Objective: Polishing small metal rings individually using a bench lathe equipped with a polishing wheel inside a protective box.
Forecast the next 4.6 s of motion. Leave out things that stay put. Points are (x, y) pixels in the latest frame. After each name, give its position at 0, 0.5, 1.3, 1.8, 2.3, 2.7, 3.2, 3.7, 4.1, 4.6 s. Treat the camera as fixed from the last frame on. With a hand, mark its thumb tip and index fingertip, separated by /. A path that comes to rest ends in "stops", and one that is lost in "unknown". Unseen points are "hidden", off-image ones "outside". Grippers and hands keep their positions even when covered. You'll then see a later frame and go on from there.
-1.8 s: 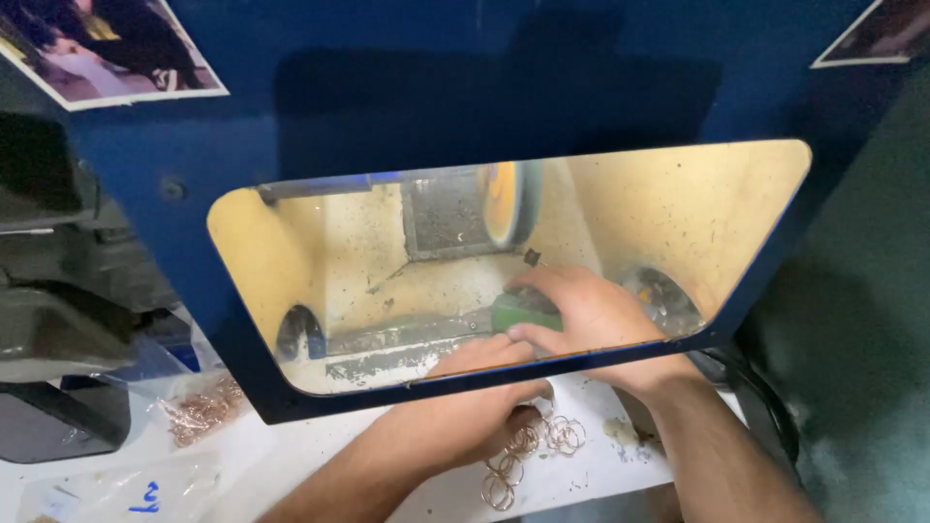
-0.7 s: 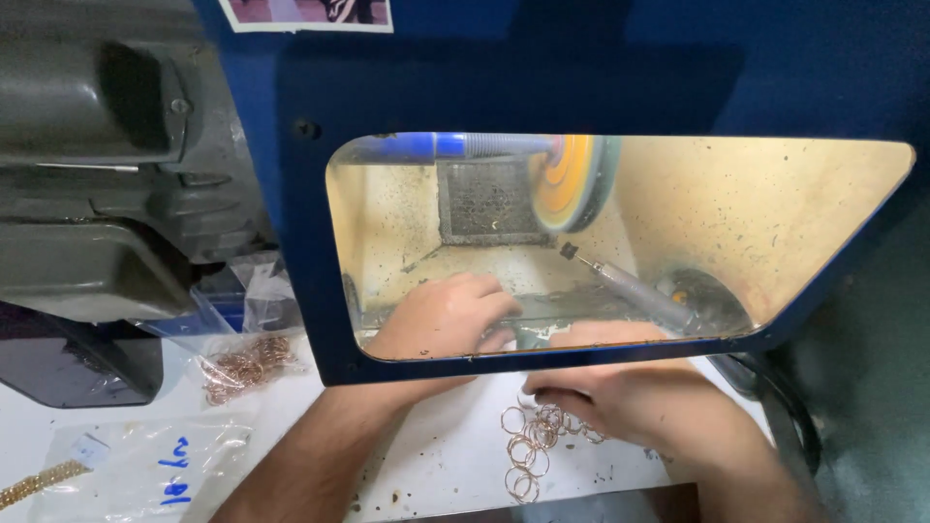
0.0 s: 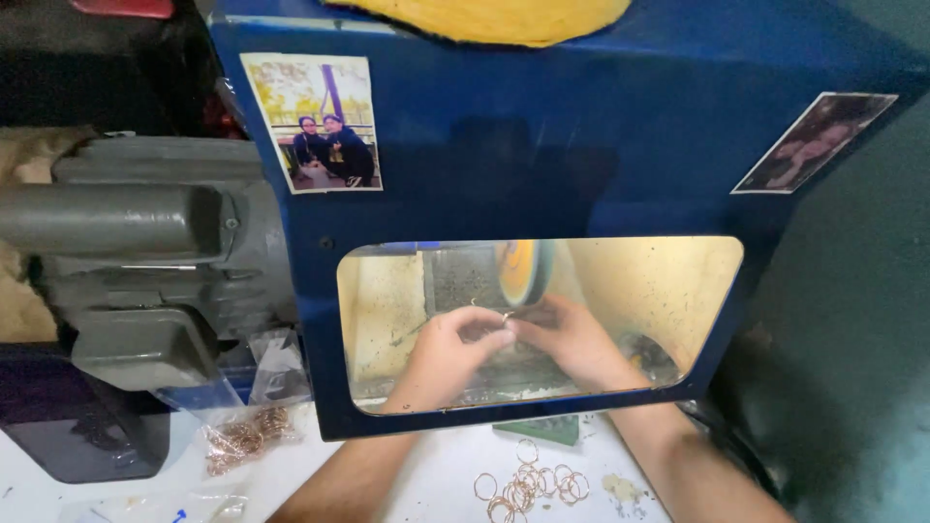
left hand: (513, 334)/(509, 326) (509, 330)/(514, 331) (510, 317)/(522, 326) (508, 319)/(517, 325) (508, 321)/(512, 328) (509, 324)/(514, 325) (504, 318)/(518, 330) (508, 312)/(520, 332) (511, 322)/(524, 325) (507, 313)/(519, 329)
right hand: (507, 326)/(503, 310) (524, 335)/(522, 341) (524, 324)/(505, 329) (520, 325)/(502, 334) (513, 324)/(500, 341) (518, 324)/(497, 338) (528, 326)/(515, 327) (532, 327)/(529, 338) (538, 331)/(537, 335) (528, 321)/(511, 317)

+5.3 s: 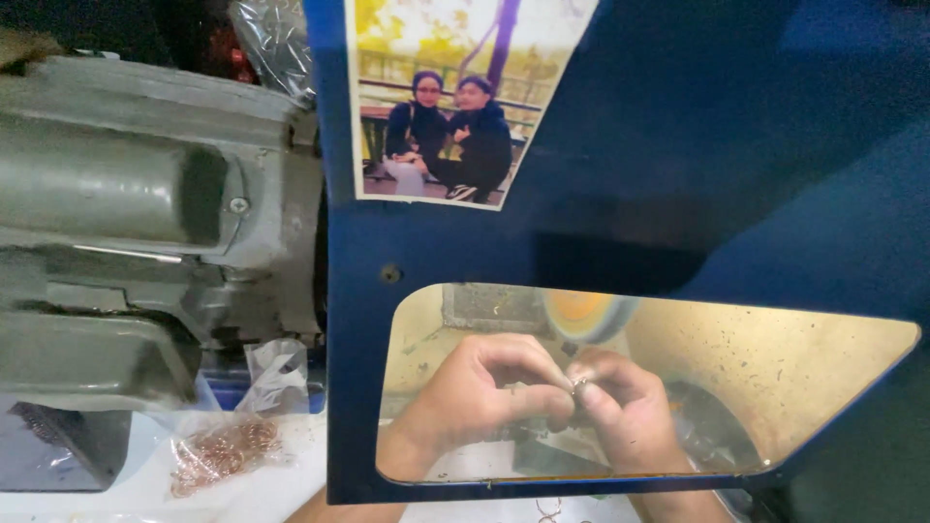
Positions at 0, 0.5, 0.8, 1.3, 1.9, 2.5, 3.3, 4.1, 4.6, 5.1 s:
small copper-colored ring: (577, 389) (568, 365) (572, 354) (574, 394) (572, 417) (573, 415) (566, 413) (579, 402) stops
left hand: (576, 399)/(573, 400) (568, 368)/(572, 378) (571, 349)/(572, 359) (570, 396)/(575, 415) (559, 424)/(563, 414) (564, 422)/(562, 416) (561, 421)/(555, 413) (600, 418)/(568, 415) stops
right hand: (581, 386)/(575, 386) (568, 364)/(550, 392) (564, 348)/(542, 377) (576, 403)/(572, 417) (581, 426)/(583, 414) (575, 416)/(588, 412) (571, 415)/(581, 399) (580, 393)/(570, 395) stops

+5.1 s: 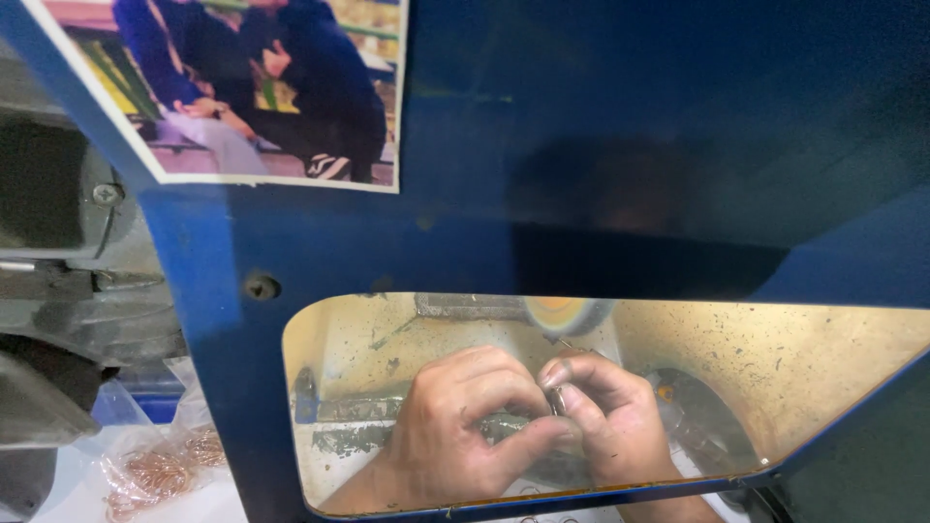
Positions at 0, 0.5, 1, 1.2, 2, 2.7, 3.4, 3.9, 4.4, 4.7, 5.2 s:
small copper-colored ring: (557, 402) (561, 383) (552, 347) (545, 339) (541, 346) (548, 362) (532, 333) (533, 341) (533, 357) (526, 327) (531, 338)
left hand: (577, 426)/(543, 421) (570, 401)/(552, 393) (556, 362)/(554, 364) (551, 349)/(546, 358) (533, 340)/(538, 340) (540, 373)/(543, 367) (526, 336)/(528, 338) (527, 346)/(528, 347) (531, 366)/(531, 370) (527, 341)/(524, 347) (531, 346)/(533, 348)
right hand: (556, 387)/(549, 392) (557, 374)/(545, 374) (553, 337)/(544, 365) (549, 334)/(537, 362) (554, 346)/(529, 345) (566, 372)/(551, 362) (543, 336)/(518, 344) (545, 345)/(524, 355) (540, 361)/(541, 355) (539, 337)/(522, 334) (541, 344)/(524, 343)

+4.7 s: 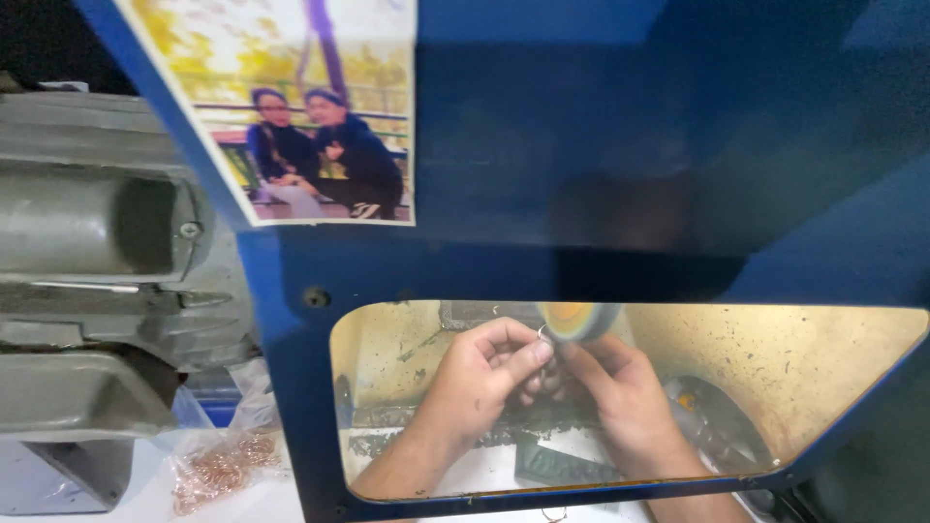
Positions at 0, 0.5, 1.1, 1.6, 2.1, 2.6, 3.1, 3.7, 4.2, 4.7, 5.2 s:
small copper-colored ring: (549, 337) (555, 347) (556, 357) (554, 360) (553, 345) (545, 333) (556, 352) hidden hidden hidden hidden
left hand: (550, 349)/(548, 356) (554, 354)/(557, 357) (554, 360)/(552, 358) (553, 373)/(549, 360) (563, 357)/(557, 365) (549, 346)/(544, 349) (557, 356)/(551, 363) (507, 336)/(507, 334) unknown
right hand: (562, 346)/(546, 344) (564, 353)/(548, 352) (565, 354)/(553, 337) (561, 368)/(558, 364) (564, 353)/(550, 347) (556, 343)/(537, 344) (562, 354)/(554, 354) (594, 321)/(593, 320) unknown

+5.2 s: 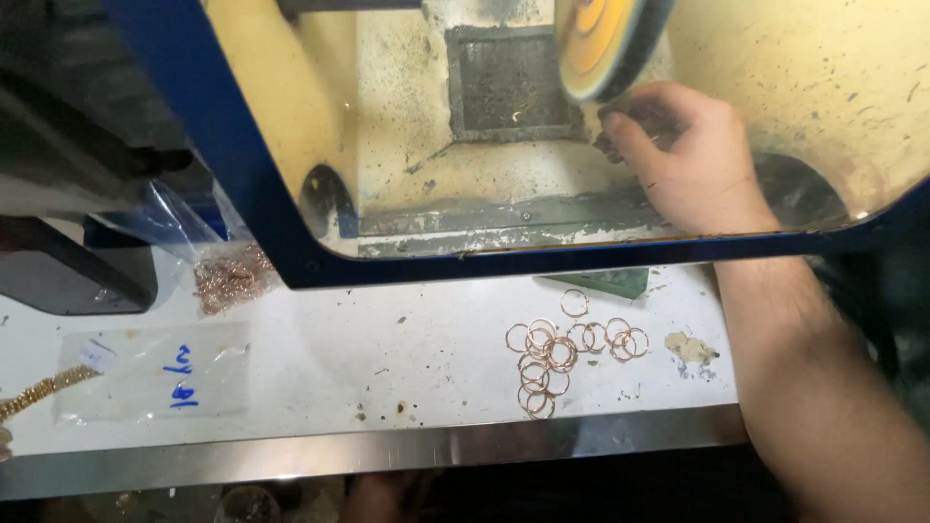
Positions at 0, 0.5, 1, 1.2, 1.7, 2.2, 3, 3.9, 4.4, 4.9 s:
left hand: (433, 503)/(437, 449) (553, 191)/(554, 173) (563, 186)/(567, 142) (566, 184)/(560, 172) (572, 187)/(570, 178) (571, 188)/(570, 167) (575, 173)/(565, 166) (568, 187)/(564, 174) (534, 402)/(519, 384) (526, 390)/(527, 384)
right hand: (610, 118)/(612, 119) (588, 179)/(577, 165) (582, 178)/(584, 168) (588, 185)/(586, 176) (584, 204)/(587, 183) (593, 198)/(589, 178) (576, 190)/(571, 193) (580, 172)/(583, 163) (579, 155)/(580, 149) (574, 158)/(580, 148)

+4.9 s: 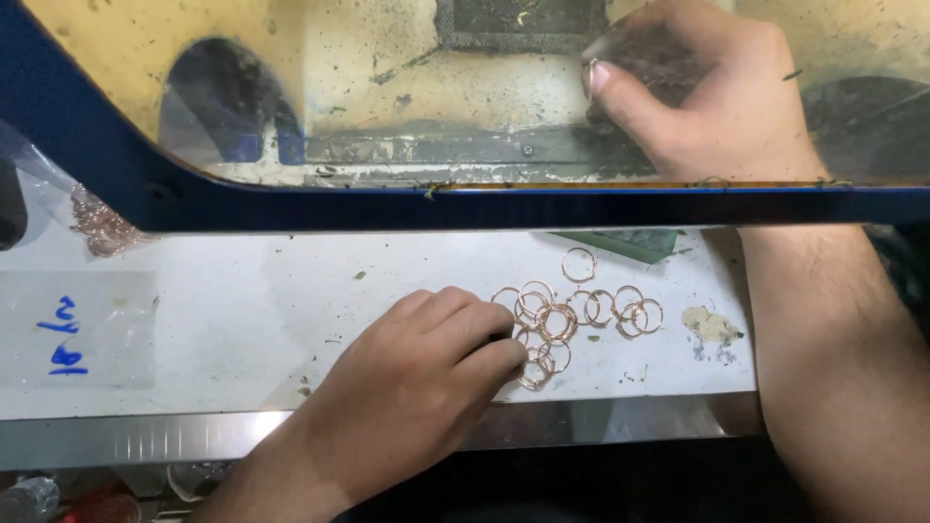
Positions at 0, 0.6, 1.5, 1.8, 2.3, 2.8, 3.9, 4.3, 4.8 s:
small copper-colored ring: (591, 80) (583, 92) (577, 97) (575, 99) (572, 104) (571, 139) hidden hidden hidden
left hand: (510, 369)/(513, 362) (532, 385)/(515, 371) (518, 372)/(551, 345) (513, 359)/(531, 336) (514, 354)/(520, 328) (519, 362)/(532, 319) (448, 328)/(469, 314) (415, 341)/(469, 327) (480, 331)/(466, 315)
right hand: (597, 71)/(606, 58) (592, 83)/(596, 67) (584, 87)/(590, 71) (582, 91)/(588, 75) (581, 95)/(591, 71) (561, 129)/(562, 121) (520, 309)/(503, 305) (519, 328)/(518, 318) (513, 308)/(501, 309)

